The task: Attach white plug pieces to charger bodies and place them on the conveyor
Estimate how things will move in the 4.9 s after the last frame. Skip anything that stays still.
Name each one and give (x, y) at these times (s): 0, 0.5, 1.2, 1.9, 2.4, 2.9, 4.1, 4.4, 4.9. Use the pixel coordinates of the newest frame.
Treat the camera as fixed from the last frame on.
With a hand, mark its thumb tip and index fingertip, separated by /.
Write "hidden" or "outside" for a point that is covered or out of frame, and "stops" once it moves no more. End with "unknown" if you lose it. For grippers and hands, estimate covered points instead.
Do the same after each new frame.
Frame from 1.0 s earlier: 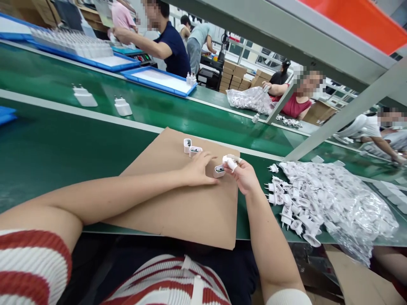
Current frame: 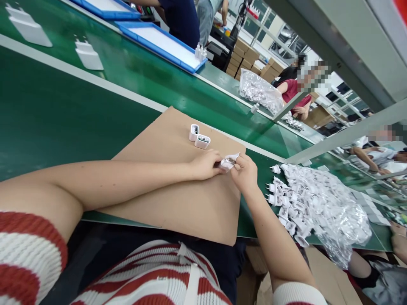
white charger body: (224, 165) (223, 163) (221, 163) (243, 163) (216, 119) (71, 34) stops
white charger body: (203, 141) (203, 141) (203, 141) (203, 141) (203, 141) hidden (223, 169) stops
white two-pin plug piece: (229, 163) (228, 158) (224, 159) (245, 158) (218, 114) (61, 15) stops
white two-pin plug piece: hidden hidden hidden hidden hidden (263, 161) (231, 169) stops
left hand: (227, 171)/(220, 170) (228, 170)/(219, 168) (226, 170)/(220, 170) (233, 162)/(232, 156) (217, 126)/(212, 115) unknown
right hand: (233, 164)/(228, 163) (234, 162)/(229, 157) (235, 163)/(229, 166) (263, 165)/(271, 158) (264, 169)/(269, 167) (260, 161)/(261, 155) (234, 171)/(227, 165) (234, 174)/(228, 169) (234, 173)/(227, 168)

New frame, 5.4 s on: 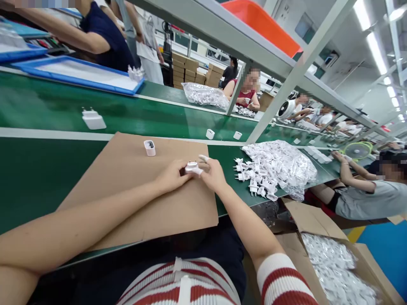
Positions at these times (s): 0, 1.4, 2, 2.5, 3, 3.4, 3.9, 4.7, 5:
white charger body: (192, 169) (176, 148) (184, 150) (142, 102) (96, 103) (9, 95) stops
white charger body: (210, 134) (210, 134) (210, 134) (210, 134) (210, 134) (153, 124) (184, 160) stops
white two-pin plug piece: (197, 169) (184, 151) (190, 148) (136, 83) (90, 94) outside stops
white two-pin plug piece: hidden hidden hidden hidden (216, 151) (199, 149) (205, 147) (186, 157) (187, 158)
left hand: (196, 173)/(195, 169) (187, 162)/(186, 159) (188, 162)/(187, 157) (151, 115)/(141, 107) (132, 123)/(110, 105) (157, 134)/(162, 128) (191, 164)/(185, 163) stops
right hand: (198, 168)/(198, 157) (187, 159)/(189, 157) (188, 159)/(188, 158) (237, 167)/(240, 160) (214, 153)/(212, 146) (195, 149)/(197, 145) (200, 144)/(201, 147) (186, 158)/(178, 153) (190, 159)/(179, 156)

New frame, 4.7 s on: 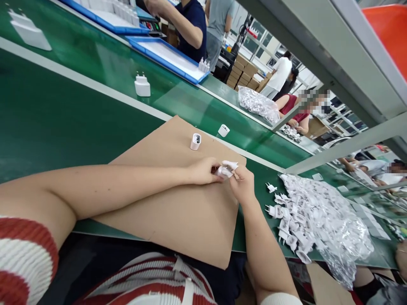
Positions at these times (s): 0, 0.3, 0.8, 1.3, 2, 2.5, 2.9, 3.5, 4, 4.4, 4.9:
white charger body: (221, 171) (221, 172) (227, 179) (240, 185) (241, 182) (258, 190) (257, 190) (248, 187) (245, 186) (240, 187) (256, 184)
white two-pin plug piece: (227, 169) (226, 170) (233, 180) (250, 186) (243, 178) (258, 177) (262, 174) (254, 172) (254, 187) (248, 188) (267, 184)
left hand: (225, 179)/(222, 175) (224, 179)/(219, 175) (227, 181)/(222, 175) (218, 175)/(218, 172) (220, 177)/(224, 168) (231, 176)/(228, 168) (229, 192)/(241, 171) (237, 188)/(241, 170) (227, 187)/(252, 173) (229, 188)/(259, 178) (224, 173)/(232, 166)
right hand: (228, 170)/(221, 162) (229, 172)/(220, 164) (227, 174)/(224, 163) (227, 173)/(223, 165) (227, 178)/(228, 167) (226, 186)/(233, 163) (236, 191)/(249, 171) (235, 195)/(250, 182) (238, 189)/(242, 182) (231, 191)/(237, 186) (234, 180)/(238, 164)

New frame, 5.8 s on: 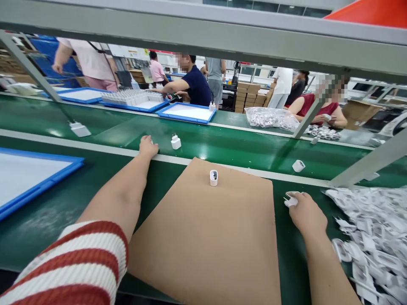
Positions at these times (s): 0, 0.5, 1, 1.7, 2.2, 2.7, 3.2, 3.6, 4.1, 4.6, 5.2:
white charger body: (212, 175) (205, 166) (252, 226) (237, 217) (241, 224) (247, 235) (274, 232) (239, 166) (163, 171) stops
white charger body: (298, 166) (298, 166) (298, 166) (298, 166) (298, 166) (298, 166) (298, 166) (298, 166) (282, 194) (263, 228) (238, 222)
white two-pin plug piece: (291, 202) (298, 200) (282, 230) (241, 219) (245, 226) (251, 235) (272, 223) (238, 159) (160, 165) stops
white two-pin plug piece: hidden hidden (293, 196) (293, 196) (293, 196) (293, 196) (293, 200) (294, 203) (295, 202) (286, 219) (246, 215)
left hand: (158, 144)/(150, 136) (197, 151)/(189, 148) (253, 222)/(250, 206) (250, 219)/(241, 215) (250, 219)/(241, 217) (242, 215)/(244, 203) (244, 193)/(242, 189) (225, 158)/(220, 152) (242, 168)/(238, 159) (251, 217)/(252, 200) (252, 214)/(247, 212)
right hand: (296, 203)/(287, 195) (286, 192)/(289, 191) (263, 202)/(267, 194) (255, 212)/(244, 208) (256, 212)/(247, 208) (257, 212)/(247, 207) (274, 197)/(280, 178) (290, 204)/(289, 192) (282, 193)/(281, 192) (271, 202)/(270, 196) (256, 208)/(247, 205)

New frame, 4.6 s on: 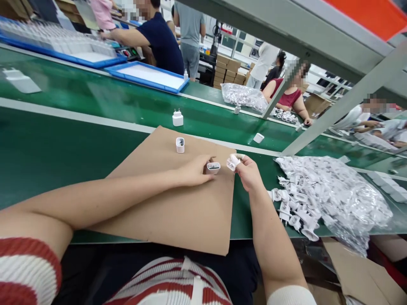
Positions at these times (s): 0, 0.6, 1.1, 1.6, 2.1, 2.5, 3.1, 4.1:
white charger body: (180, 145) (180, 145) (180, 145) (180, 145) (180, 145) (188, 151) (201, 161) (204, 167)
white charger body: (213, 168) (186, 162) (189, 167) (186, 121) (177, 118) (64, 89) stops
white two-pin plug piece: (233, 163) (198, 162) (199, 164) (187, 115) (176, 113) (57, 81) stops
white two-pin plug piece: hidden hidden hidden hidden (251, 174) (252, 167) (218, 158) (182, 146)
left hand: (214, 175)/(217, 163) (214, 173)/(211, 172) (214, 174)/(213, 171) (196, 132)/(195, 124) (184, 125)/(178, 116) unknown
right hand: (229, 159)/(231, 157) (219, 168)/(211, 166) (219, 168)/(211, 164) (262, 201)/(274, 197) (256, 176)/(252, 170) (249, 176)/(246, 166) (223, 163)/(224, 152) (214, 160)/(216, 155)

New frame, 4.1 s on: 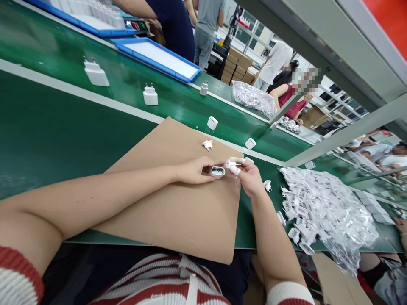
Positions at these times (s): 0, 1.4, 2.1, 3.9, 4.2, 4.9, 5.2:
white charger body: (218, 172) (213, 172) (216, 175) (131, 87) stops
white charger body: (251, 143) (251, 143) (251, 143) hidden (202, 157) (217, 176) (215, 174)
white two-pin plug piece: (232, 166) (210, 169) (218, 176) (128, 77) stops
white two-pin plug piece: (249, 161) (249, 161) (249, 161) (250, 160) (249, 160) (225, 173) (220, 173)
left hand: (217, 181)/(225, 166) (218, 180)/(211, 176) (220, 179)/(219, 171) unknown
right hand: (230, 167)/(230, 159) (225, 173)/(220, 175) (220, 169)/(227, 152) (251, 157)/(249, 156) (243, 159)/(243, 157) (224, 172)/(221, 167) (223, 176)/(216, 173)

